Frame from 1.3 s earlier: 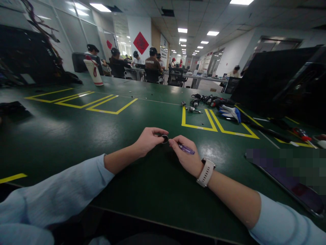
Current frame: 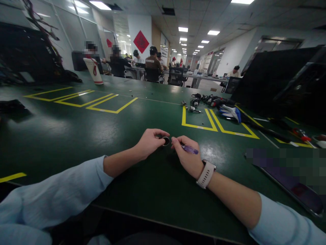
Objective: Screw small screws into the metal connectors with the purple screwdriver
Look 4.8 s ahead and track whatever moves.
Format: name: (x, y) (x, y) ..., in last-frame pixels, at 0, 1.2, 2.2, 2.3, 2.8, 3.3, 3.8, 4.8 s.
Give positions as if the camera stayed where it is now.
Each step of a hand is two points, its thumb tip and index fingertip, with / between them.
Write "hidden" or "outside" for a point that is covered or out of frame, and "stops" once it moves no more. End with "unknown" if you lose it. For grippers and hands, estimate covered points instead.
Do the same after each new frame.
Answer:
purple screwdriver: (187, 148) (187, 153) (194, 139) (194, 140) (193, 137) (190, 136) (195, 136) (192, 150)
right hand: (173, 140)/(172, 148) (173, 143)/(173, 152) (181, 135)/(185, 147) (181, 136)/(185, 148) (182, 136)/(185, 146) (179, 135)/(184, 143) (186, 128)/(187, 139) (175, 143)/(176, 150)

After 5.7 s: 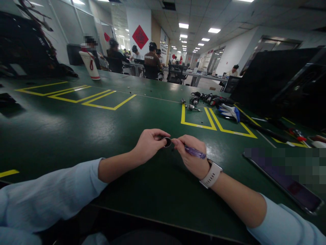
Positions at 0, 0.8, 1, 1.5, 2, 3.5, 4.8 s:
purple screwdriver: (191, 150) (190, 146) (189, 147) (193, 136) (191, 138) (188, 135) (192, 149)
right hand: (174, 143)/(174, 149) (175, 139)/(175, 149) (173, 140)/(174, 150) (184, 129)/(184, 140) (179, 132)/(181, 143) (178, 130)/(181, 142) (175, 140)/(175, 150)

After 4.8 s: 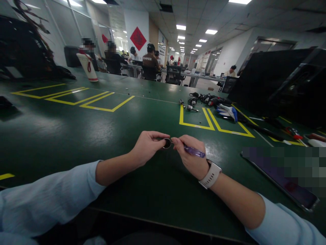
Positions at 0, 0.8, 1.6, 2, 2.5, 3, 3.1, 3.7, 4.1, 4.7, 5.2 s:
purple screwdriver: (190, 150) (186, 133) (185, 125) (181, 133) (180, 134) (182, 132) (181, 133) (182, 131) stops
round metal connector: (167, 143) (155, 118) (161, 119) (158, 126) (161, 132) (161, 129) (160, 130) (159, 128) stops
left hand: (170, 142)/(171, 137) (157, 119)/(156, 112) (164, 123)/(162, 117) (164, 133)/(161, 129) (167, 135)/(163, 135) (167, 134)/(163, 133) (166, 133)/(162, 133) (164, 131)/(162, 131) stops
right hand: (174, 141)/(173, 150) (172, 129)/(173, 133) (180, 119)/(176, 124) (172, 129)/(170, 129) (171, 131)/(169, 136) (172, 128)/(170, 132) (171, 129)/(169, 133) (171, 128)/(169, 130) stops

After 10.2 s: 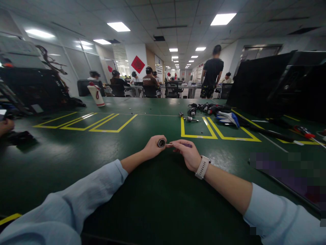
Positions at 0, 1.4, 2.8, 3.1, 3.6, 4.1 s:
purple screwdriver: (182, 144) (182, 144) (177, 149) stops

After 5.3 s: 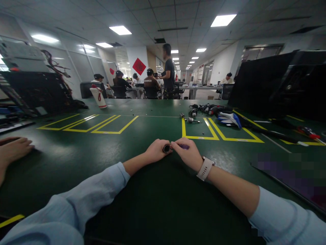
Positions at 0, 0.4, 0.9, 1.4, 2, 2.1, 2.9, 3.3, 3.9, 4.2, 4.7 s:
purple screwdriver: (181, 146) (181, 148) (184, 147) (184, 147) (183, 146) (183, 147) (177, 144) (178, 144) (216, 127) (216, 128) (206, 132)
round metal connector: (167, 148) (166, 147) (164, 145) (164, 145) (162, 143) (162, 144) (171, 143) (171, 143) (214, 130) stops
left hand: (172, 151)/(170, 151) (171, 150)/(168, 150) (169, 148)/(166, 148) (169, 149)/(167, 149) (170, 148)/(166, 147) (170, 148)/(166, 146) (172, 143)/(173, 142) (173, 146)/(174, 135) (171, 142)/(171, 135) (172, 143)/(172, 137) (173, 145)/(173, 138)
right hand: (172, 143)/(171, 150) (172, 145)/(171, 152) (174, 142)/(171, 147) (174, 142)/(172, 146) (174, 142)/(172, 144) (175, 141)/(173, 143) (170, 150)/(171, 144) (175, 149)/(173, 146) (212, 127)/(215, 124) (214, 131)/(215, 127) (200, 136)/(197, 132)

